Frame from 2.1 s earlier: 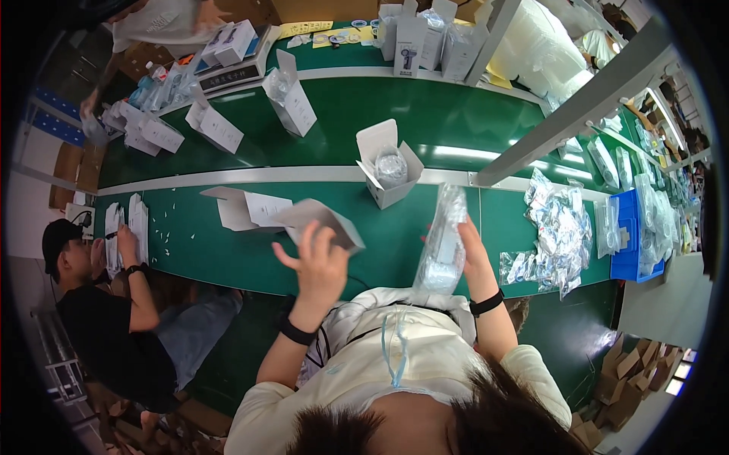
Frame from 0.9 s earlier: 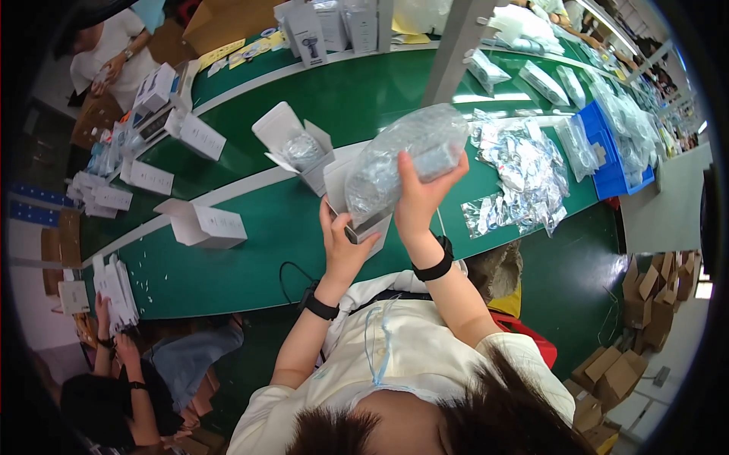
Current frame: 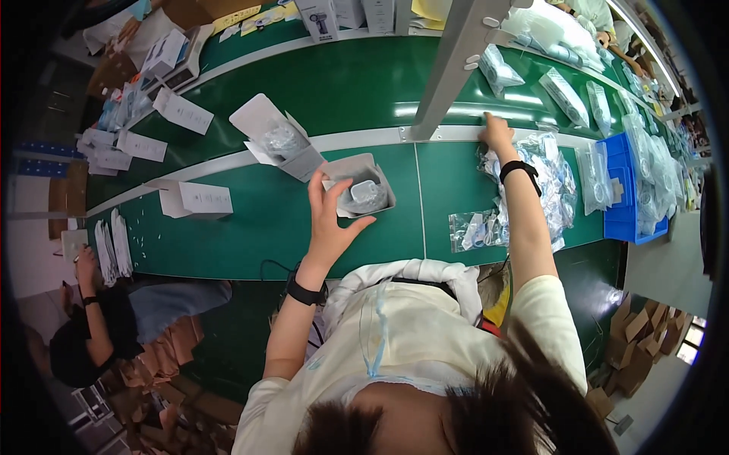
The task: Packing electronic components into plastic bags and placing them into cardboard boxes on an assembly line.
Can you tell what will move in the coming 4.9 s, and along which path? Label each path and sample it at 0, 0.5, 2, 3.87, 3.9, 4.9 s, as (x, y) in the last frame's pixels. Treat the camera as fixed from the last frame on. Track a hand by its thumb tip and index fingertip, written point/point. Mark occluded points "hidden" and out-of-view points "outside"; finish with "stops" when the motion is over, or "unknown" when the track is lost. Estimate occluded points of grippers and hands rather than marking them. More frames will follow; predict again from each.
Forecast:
white cardboard box: (359, 189) (363, 184) (351, 184) (337, 179) (336, 178) (342, 54)
white cardboard box: (194, 199) (194, 199) (194, 199) (194, 199) (194, 199) (225, 211)
small accessory bag: hidden (452, 170) (358, 190) (348, 184) (348, 184) hidden
left hand: (368, 217)/(347, 186) (358, 192)/(348, 187) (342, 182)/(337, 175) (337, 191)/(330, 189) (338, 192)/(331, 188) (244, 226)/(197, 200)
right hand: (480, 134)/(484, 118) (471, 149)/(467, 151) (379, 230)/(361, 200) (356, 214)/(357, 198) (359, 218)/(357, 197) (359, 70)/(374, 46)

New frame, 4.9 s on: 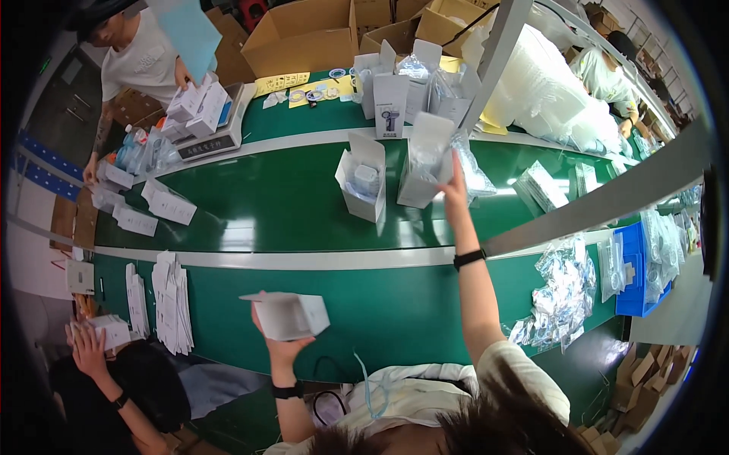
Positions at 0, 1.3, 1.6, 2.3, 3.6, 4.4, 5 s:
white cardboard box: (425, 165) (312, 190) stops
white cardboard box: (289, 315) (431, 323) (455, 334) (429, 339) (424, 347) (402, 177) (402, 177)
white cardboard box: hidden (253, 320) (253, 320) (253, 320) (253, 320) (311, 308) (367, 312)
bubble-wrapped device: (472, 168) (456, 276) (447, 274) (403, 319) (417, 325) (406, 167) (406, 167)
bubble-wrapped device: hidden (574, 246) (574, 246) (574, 246) (574, 246) (487, 193) (462, 193)
small accessory bag: hidden (519, 344) (519, 344) (514, 329) (420, 326) hidden hidden
left hand: (315, 338)/(255, 298) (430, 321)/(404, 310) (446, 326)/(418, 313) (409, 330)/(398, 312) (283, 301)/(257, 283) (322, 307)/(307, 289) (370, 301)/(356, 265)
right hand: (435, 182)/(449, 154) (445, 290)/(494, 283) (457, 317)/(473, 298) (510, 319)/(515, 317) (424, 338)/(440, 287) (464, 184)/(482, 166) (454, 195)/(468, 177)

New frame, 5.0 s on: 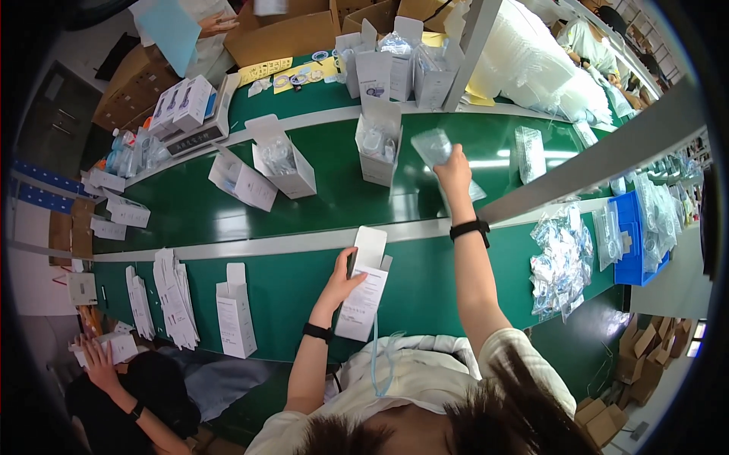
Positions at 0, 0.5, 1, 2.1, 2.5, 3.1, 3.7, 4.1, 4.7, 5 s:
white cardboard box: (362, 290) (397, 303) (447, 282) (399, 291) (405, 295) (403, 304) (400, 304) (396, 298) (393, 297) (382, 293)
white cardboard box: hidden hidden hidden (281, 329) (281, 329) (281, 329) (281, 329) (281, 329) (281, 329) (284, 304)
bubble-wrapped device: (444, 165) (447, 227) (464, 243) (383, 283) (389, 271) (389, 271) (389, 271) (389, 271) (389, 271) (382, 282)
small accessory bag: hidden hidden hidden (567, 241) (426, 304) (407, 293) (400, 291) (398, 292) stops
left hand: (364, 279)/(347, 245) (394, 298)/(385, 263) (430, 286)/(417, 275) (390, 301)/(366, 275) (383, 277)/(378, 273) (386, 279)/(379, 275) (386, 279)/(381, 276) (380, 276)/(373, 275) (369, 280)/(356, 272) (308, 296)/(276, 269)
right hand: (437, 167)/(449, 148) (462, 221)/(487, 202) (463, 255)/(491, 229) (565, 238)/(565, 235) (440, 263)/(442, 260) (418, 298)/(410, 293) (423, 305)/(412, 305) (409, 300)/(401, 298) (407, 315)/(401, 291) (395, 302)/(397, 250)

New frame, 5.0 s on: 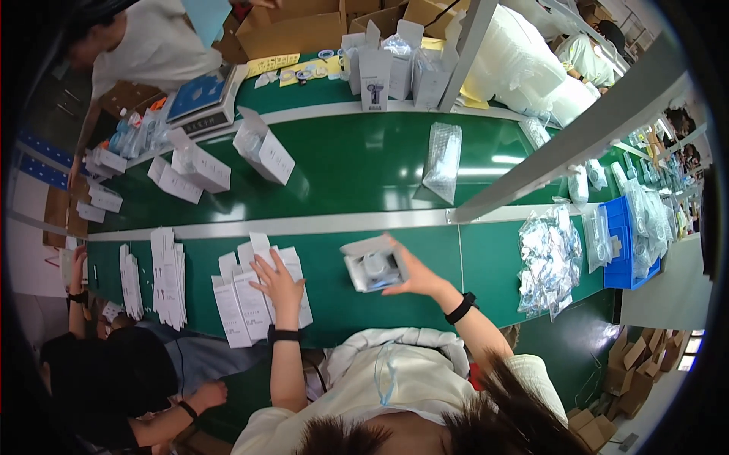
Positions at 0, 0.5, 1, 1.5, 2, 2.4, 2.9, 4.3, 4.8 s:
white cardboard box: (375, 264) (362, 147) (169, 176) stops
white cardboard box: (277, 284) (324, 249) (354, 248) (380, 258) (376, 252) (347, 267) (361, 259) (385, 160) (227, 156)
white cardboard box: hidden (261, 293) (261, 293) (261, 293) (261, 293) (261, 293) (261, 293) (340, 262) (340, 279)
bubble-wrapped device: (375, 265) (359, 128) (347, 127) (347, 127) hidden hidden hidden hidden hidden
bubble-wrapped device: (442, 162) (442, 162) (426, 170) (419, 212) (396, 256) (367, 272) (368, 273) (393, 160) (353, 167)
bubble-wrapped device: hidden hidden hidden hidden hidden hidden hidden (549, 194) (529, 208)
small accessory bag: hidden hidden hidden hidden (535, 229) (521, 235) (379, 280) hidden hidden
left hand: (301, 280)/(272, 250) (337, 268)/(290, 237) (365, 272)/(335, 243) (392, 274)/(364, 255) (393, 281)/(367, 268) (373, 294)/(342, 276) (359, 271)/(351, 269) (347, 282)/(340, 249) (340, 258)/(321, 233)
right hand: (386, 286)/(392, 235) (355, 155)/(372, 120) (424, 159)/(446, 135) (421, 212)/(461, 185) (517, 234)/(531, 218) (520, 237)/(526, 230) (390, 291)/(388, 285) (394, 192)/(419, 155) (530, 179)/(543, 174)

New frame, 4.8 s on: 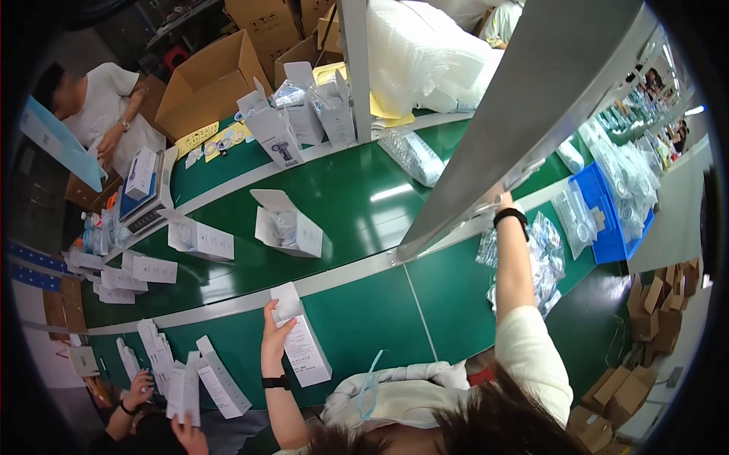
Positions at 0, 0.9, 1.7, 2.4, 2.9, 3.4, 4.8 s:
white cardboard box: (302, 339) (373, 305) (300, 343) (296, 351) (295, 354) (300, 218) (178, 277)
white cardboard box: (222, 381) (222, 381) (222, 381) (222, 381) (222, 381) (265, 355) (324, 332)
bubble-wrapped device: (470, 228) (404, 294) (309, 339) (306, 344) (306, 344) (303, 213) hidden
bubble-wrapped device: (412, 156) (412, 156) (412, 156) (412, 156) (412, 156) (412, 156) (349, 301)
small accessory bag: hidden hidden (496, 245) (300, 364) (305, 361) (304, 226) hidden
left hand: (295, 321)/(274, 299) (391, 321)/(358, 308) (323, 356)/(284, 350) (292, 350)/(284, 349) (251, 366)/(228, 355) (283, 357)/(269, 342) (341, 345)/(309, 325)
right hand: (481, 175)/(495, 164) (403, 291)/(452, 279) (488, 254)/(489, 240) (309, 377)/(304, 357) (328, 373)/(307, 338) (306, 250)/(317, 196) (343, 303)/(396, 265)

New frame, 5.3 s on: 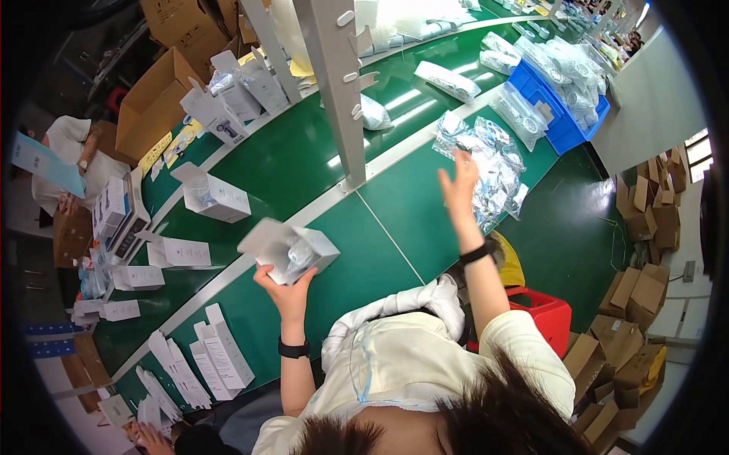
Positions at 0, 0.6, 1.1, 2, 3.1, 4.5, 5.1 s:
white cardboard box: (292, 251) (286, 269) (269, 277) (275, 272) (205, 188) stops
white cardboard box: (230, 349) (230, 349) (230, 349) (230, 349) (267, 276) (317, 254) (305, 252)
bubble-wrapped device: (298, 255) (293, 264) (298, 263) (306, 261) (245, 178) hidden hidden
bubble-wrapped device: hidden (333, 119) (333, 119) (333, 119) (299, 162) (323, 255) (307, 257)
small accessory bag: hidden (448, 162) (300, 266) (324, 268) (253, 186) hidden hidden
small accessory bag: hidden hidden hidden hidden hidden (444, 139) (314, 240)
left hand: (312, 269)/(271, 264) (290, 273)/(278, 272) (282, 266)/(276, 268) (259, 325)/(232, 313) (276, 285)/(243, 261) (337, 273)/(295, 257) (306, 258)/(297, 263)
right hand: (441, 170)/(455, 150) (457, 159)/(462, 157) (302, 276)/(290, 274) (320, 281)/(299, 240) (300, 158)/(299, 124) (443, 155)/(444, 136) (328, 249)/(327, 229)

